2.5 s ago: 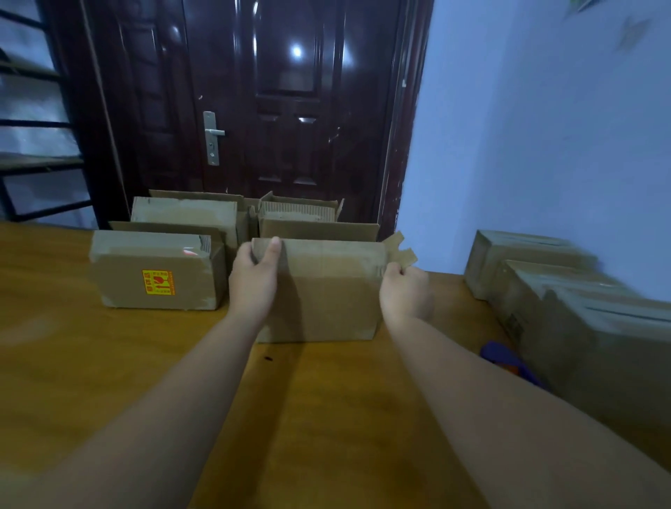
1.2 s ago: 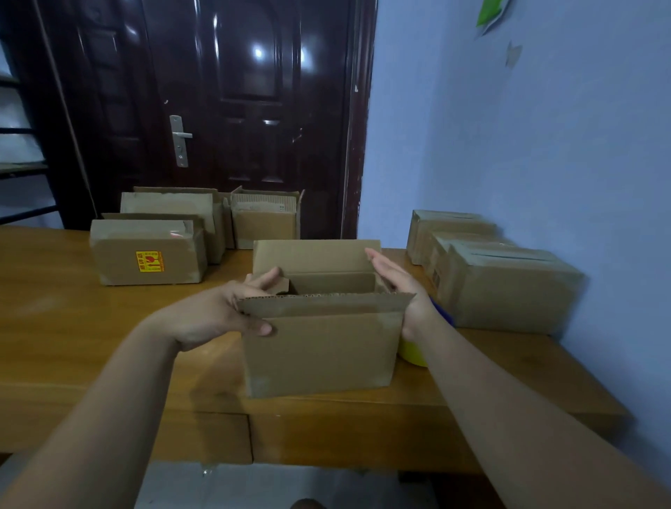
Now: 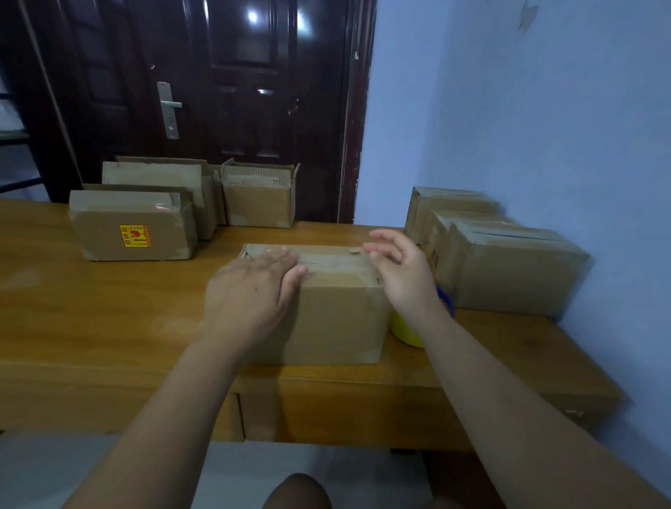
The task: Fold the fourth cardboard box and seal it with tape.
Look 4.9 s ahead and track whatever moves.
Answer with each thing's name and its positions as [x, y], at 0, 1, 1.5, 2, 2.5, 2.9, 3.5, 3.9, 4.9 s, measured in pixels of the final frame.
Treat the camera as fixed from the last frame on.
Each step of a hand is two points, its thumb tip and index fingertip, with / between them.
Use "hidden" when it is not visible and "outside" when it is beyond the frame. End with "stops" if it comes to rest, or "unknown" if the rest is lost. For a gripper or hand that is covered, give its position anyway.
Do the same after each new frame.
plain brown cardboard box: [315, 305] [326, 300] [373, 293] [360, 287] [360, 287] [360, 287] [345, 297] stops
blue and orange tape dispenser with yellow roll: [418, 320] [423, 267] [439, 194] [394, 205] [373, 206] [354, 198] [328, 199] stops
left hand: [305, 263]/[290, 265] [318, 273]/[303, 240] [374, 250]/[356, 253] [372, 221]/[339, 187] [320, 199]/[294, 188] [290, 219]/[258, 200] [278, 241]/[257, 231] [280, 256]/[285, 250] [319, 250]/[309, 230]
right hand: [374, 248]/[369, 232] [425, 278]/[420, 271] [432, 210]/[437, 194] [395, 221]/[400, 176] [381, 217]/[371, 174] [346, 205]/[362, 168] [340, 210]/[355, 165] [336, 213]/[352, 163] [337, 214]/[354, 169]

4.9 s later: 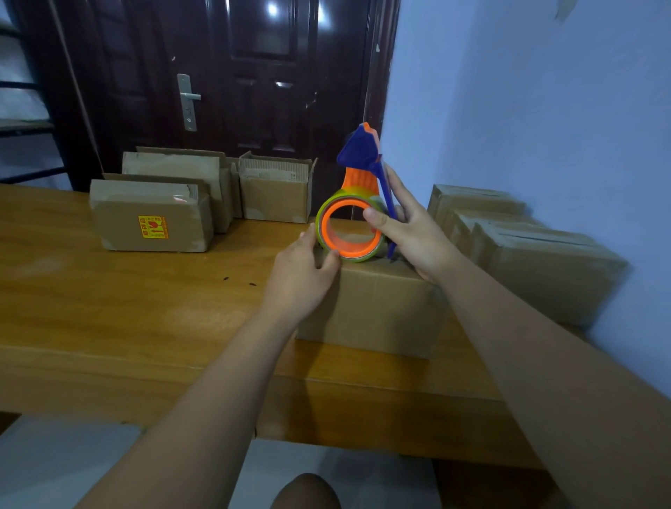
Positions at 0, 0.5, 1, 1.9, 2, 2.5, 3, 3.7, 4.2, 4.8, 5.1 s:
plain brown cardboard box: [372, 300] [373, 296] [388, 299] [391, 302] [393, 302] [395, 303] [394, 304] [370, 304] [309, 294] [317, 294] [317, 294]
blue and orange tape dispenser with yellow roll: [355, 196] [348, 200] [409, 219] [448, 219] [454, 223] [483, 221] [507, 261] [457, 277] [421, 266] [477, 274] [453, 305]
left hand: [339, 248]/[329, 227] [330, 243]/[324, 233] [334, 247]/[329, 225] [334, 248]/[329, 226] [336, 248]/[331, 226] [336, 250]/[331, 227] [336, 250]/[331, 228] [366, 263]/[335, 235] [380, 295]/[355, 244] stops
right hand: [361, 211]/[379, 164] [352, 207]/[347, 159] [405, 217]/[386, 171] [446, 217]/[438, 168] [452, 221]/[441, 172] [487, 225]/[486, 174] [511, 263]/[503, 215] [457, 279]/[464, 236] [420, 260]/[429, 218] [472, 274]/[488, 223] [446, 302]/[438, 255]

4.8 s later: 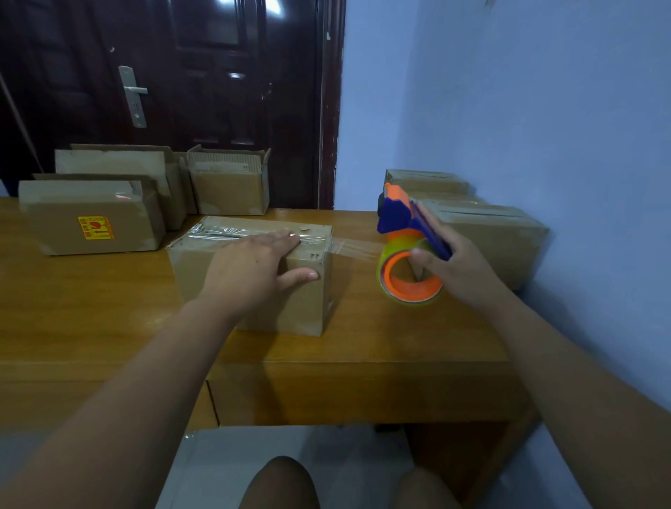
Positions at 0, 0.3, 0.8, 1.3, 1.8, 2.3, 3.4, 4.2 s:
plain brown cardboard box: [255, 276] [255, 276] [250, 274] [252, 274] [253, 275] [252, 273] [325, 268] [325, 268]
blue and orange tape dispenser with yellow roll: [410, 247] [393, 278] [394, 260] [393, 284] [406, 327] [420, 314] [415, 239] [401, 212]
left hand: [321, 273]/[300, 230] [320, 273]/[301, 228] [335, 288]/[331, 245] [334, 310]/[315, 273] [355, 298]/[334, 259] [326, 254]/[326, 224] [365, 209]/[357, 194] [329, 199]/[346, 202]
right hand: [406, 247]/[416, 198] [387, 276]/[377, 232] [369, 255]/[347, 226] [375, 276]/[370, 279] [402, 310]/[388, 332] [429, 307]/[395, 331] [425, 230]/[409, 232] [391, 219]/[415, 160]

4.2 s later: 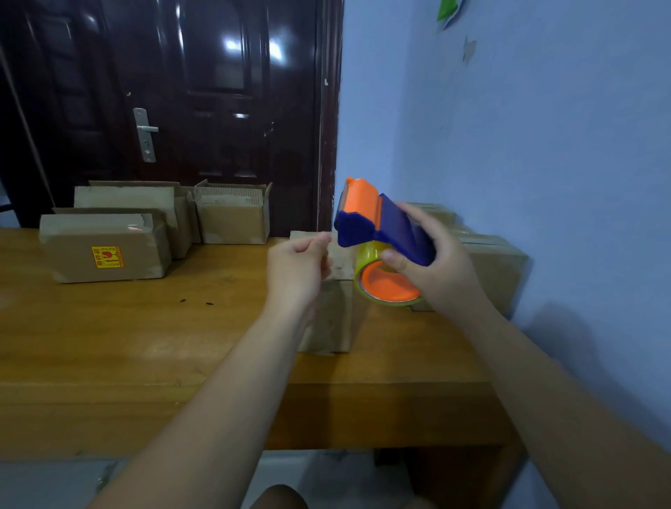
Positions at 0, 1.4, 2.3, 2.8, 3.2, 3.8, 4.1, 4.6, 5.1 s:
plain brown cardboard box: [325, 294] [325, 294] [325, 294] [325, 294] [325, 294] [287, 291] stops
blue and orange tape dispenser with yellow roll: [384, 244] [384, 260] [379, 279] [376, 287] [373, 288] [344, 289] [353, 269] [384, 290] [395, 292]
left hand: [322, 232]/[337, 235] [287, 239]/[290, 246] [273, 257]/[273, 277] [277, 266]/[282, 287] [266, 305]/[258, 271] [292, 291]/[290, 271] [291, 287]/[289, 273] [284, 296]/[289, 273] [284, 295]/[291, 271]
right hand: [374, 250]/[395, 199] [377, 277]/[384, 236] [372, 280]/[370, 243] [371, 290]/[377, 252] [368, 289]/[372, 254] [341, 284]/[339, 259] [351, 278]/[357, 221] [380, 299]/[377, 245] [389, 304]/[381, 250]

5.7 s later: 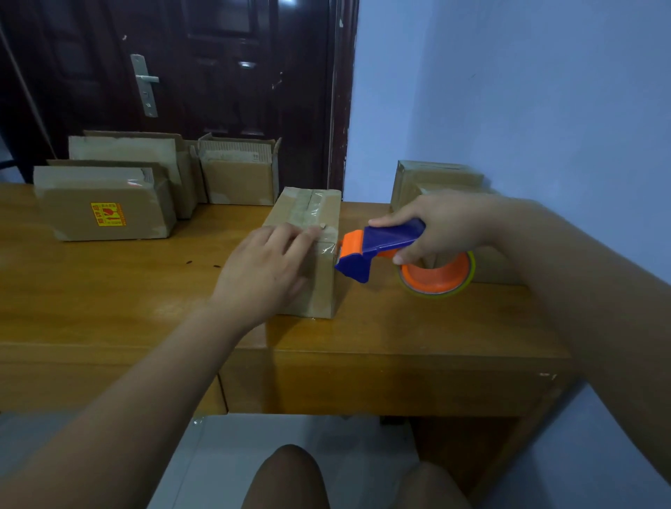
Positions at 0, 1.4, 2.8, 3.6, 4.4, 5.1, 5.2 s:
blue and orange tape dispenser with yellow roll: [407, 255] [411, 303] [376, 265] stops
left hand: [311, 279]/[315, 223] [364, 262]/[354, 231] [330, 241]/[351, 184] [250, 236]/[264, 209] [262, 236]/[270, 221] [250, 212]/[271, 219] [268, 222]/[273, 223]
right hand: [386, 255]/[362, 218] [415, 289]/[381, 314] [386, 219]/[385, 203] [340, 241]/[323, 227] [324, 244]/[323, 227] [342, 220]/[323, 225] [326, 219]/[318, 233]

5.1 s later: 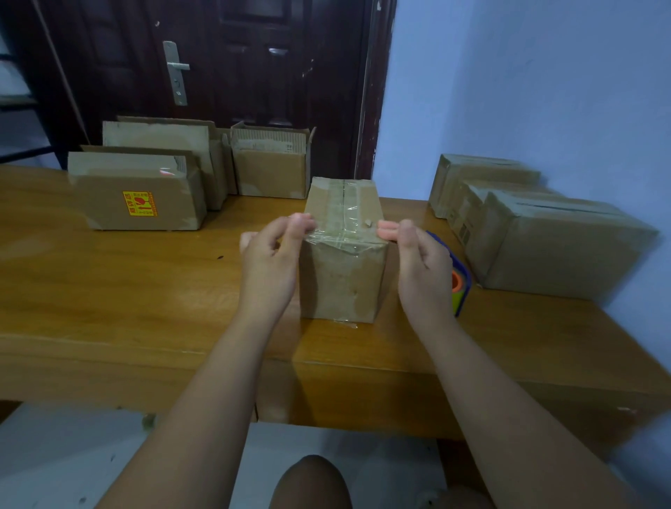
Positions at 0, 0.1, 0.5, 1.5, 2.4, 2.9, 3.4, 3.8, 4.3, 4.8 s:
plain brown cardboard box: [343, 252] [342, 252] [342, 254] [282, 260] [290, 278] [328, 254] [348, 241] stops
blue and orange tape dispenser with yellow roll: [457, 277] [457, 277] [457, 277] [457, 277] [457, 277] [432, 278] [436, 272] [477, 276] [472, 283] [473, 272]
left hand: [299, 208]/[318, 216] [316, 220]/[319, 221] [318, 247]/[315, 223] [332, 246]/[337, 246] [261, 245]/[271, 239] [325, 249]/[317, 225] [353, 231]/[339, 205] [463, 257]/[423, 228] [394, 235]/[391, 217] [335, 208]/[290, 153]
right hand: [400, 221]/[376, 225] [381, 219]/[370, 234] [365, 249]/[375, 235] [351, 247]/[350, 233] [282, 269]/[302, 241] [435, 260]/[454, 227] [442, 289]/[445, 282] [438, 305]/[476, 272] [440, 308]/[473, 262] [447, 307]/[472, 208]

